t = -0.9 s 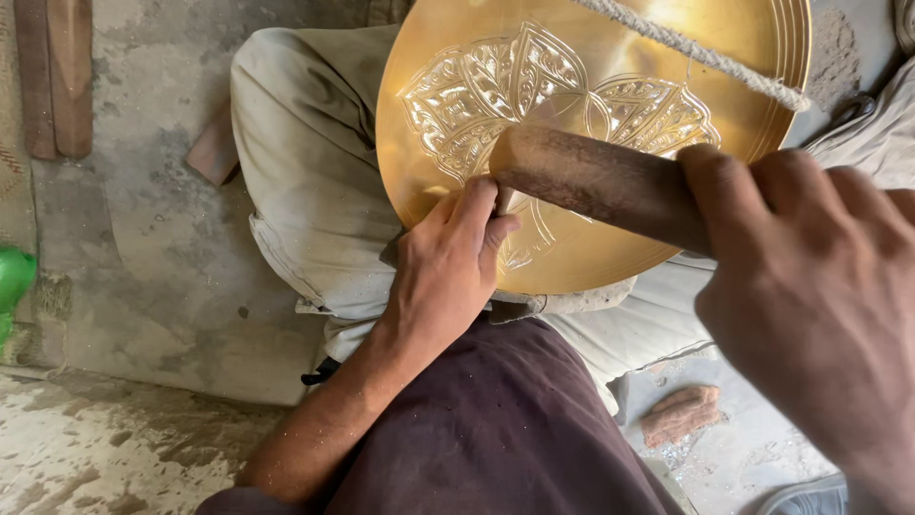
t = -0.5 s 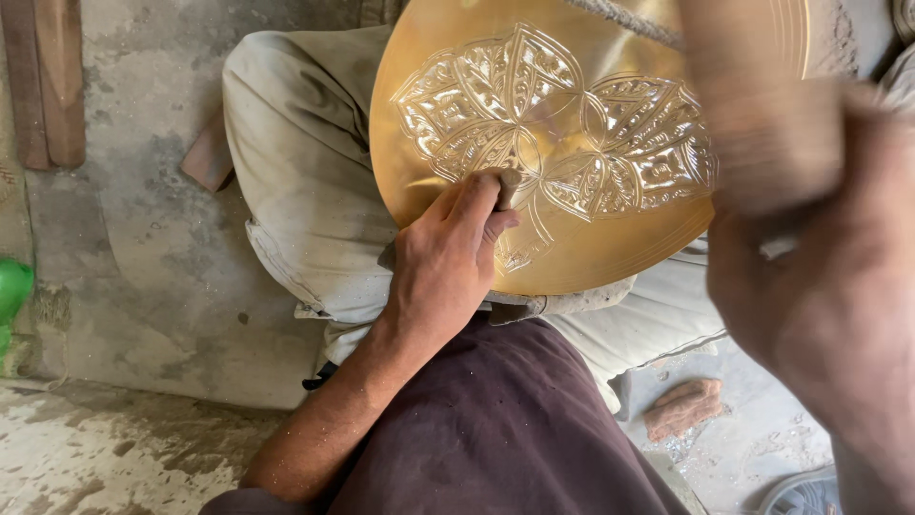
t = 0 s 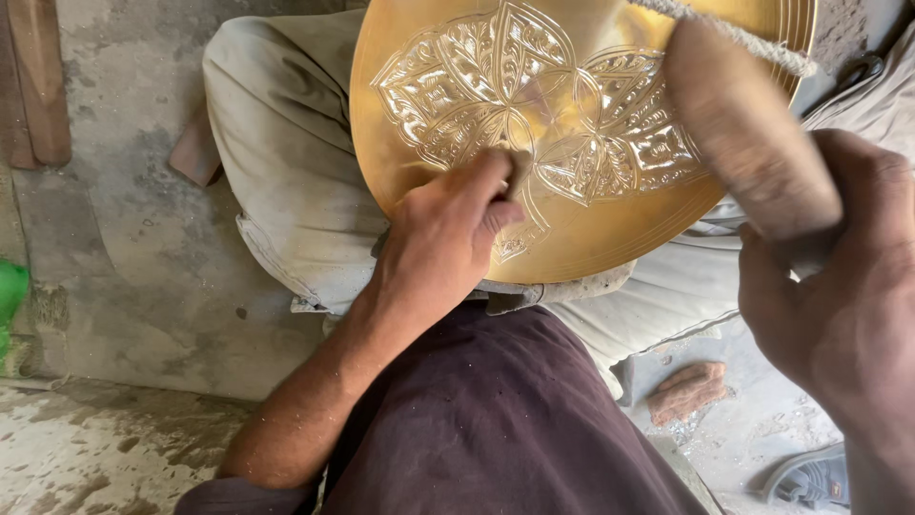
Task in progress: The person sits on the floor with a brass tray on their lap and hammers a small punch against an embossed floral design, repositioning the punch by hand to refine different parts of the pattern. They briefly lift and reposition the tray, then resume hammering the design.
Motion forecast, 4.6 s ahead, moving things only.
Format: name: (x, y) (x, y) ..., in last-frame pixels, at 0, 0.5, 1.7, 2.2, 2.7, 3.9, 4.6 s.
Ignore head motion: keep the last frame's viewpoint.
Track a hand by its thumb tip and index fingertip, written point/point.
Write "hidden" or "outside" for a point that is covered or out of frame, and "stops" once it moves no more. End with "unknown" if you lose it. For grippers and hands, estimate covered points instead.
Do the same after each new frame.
wooden mallet stick: (755, 140) (669, 175) (796, 110) (630, 359) stops
small wooden-handled punch: (513, 175) (539, 193) (392, 199) (343, 217) (275, 319) (271, 280) (285, 281)
engraved brass tray: (575, 86) (575, 86) (575, 86) (575, 86) (547, 135) (555, 110) (557, 96)
left hand: (522, 202)/(513, 168) (522, 207)/(530, 181) (431, 203)/(412, 198) (386, 220)/(356, 211) (312, 314)/(286, 304) (305, 282)/(284, 270) (320, 287)/(300, 279)
right hand: (771, 221)/(807, 150) (752, 211)/(789, 149) (742, 210)/(799, 157) (625, 303)/(644, 269) (480, 322)/(487, 317) (477, 323)/(489, 303) (500, 309)/(501, 295)

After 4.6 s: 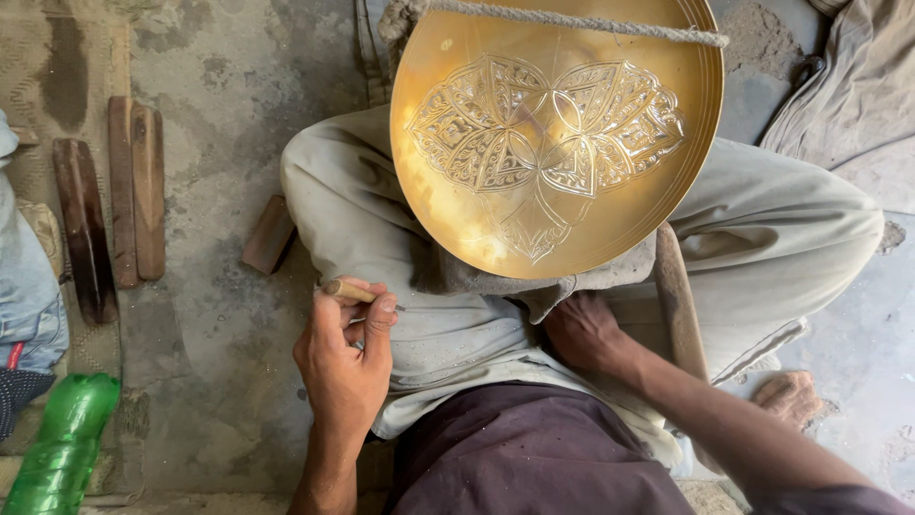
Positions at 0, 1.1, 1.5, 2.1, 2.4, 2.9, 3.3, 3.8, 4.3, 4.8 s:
wooden mallet stick: (681, 308) (710, 123) (613, 92) (693, 80) (717, 200) (791, 249) (781, 197) (695, 214) (790, 300) (757, 283)
small wooden-handled punch: (359, 293) (509, 194) (519, 193) (551, 180) (581, 168) (608, 195) (608, 202) (588, 193) (642, 226) (629, 223)
engraved brass tray: (555, 117) (565, 91) stops
left hand: (388, 294)/(371, 291) (541, 196)/(510, 185) (546, 197)/(523, 194) (569, 201)/(549, 175) (579, 185)/(578, 156) (582, 207)/(616, 179) (579, 205)/(614, 186) (585, 217)/(596, 174) (616, 219)/(643, 221) (610, 206)/(630, 216)
right hand: (551, 329)/(549, 320) (722, 204)/(751, 128) (739, 102)/(681, 51) (782, 140)/(756, 92) (785, 233)/(787, 197) (732, 278)/(781, 234) (729, 263)/(755, 218) (754, 274)/(776, 238) (683, 331)/(704, 332) (659, 311)/(686, 310)

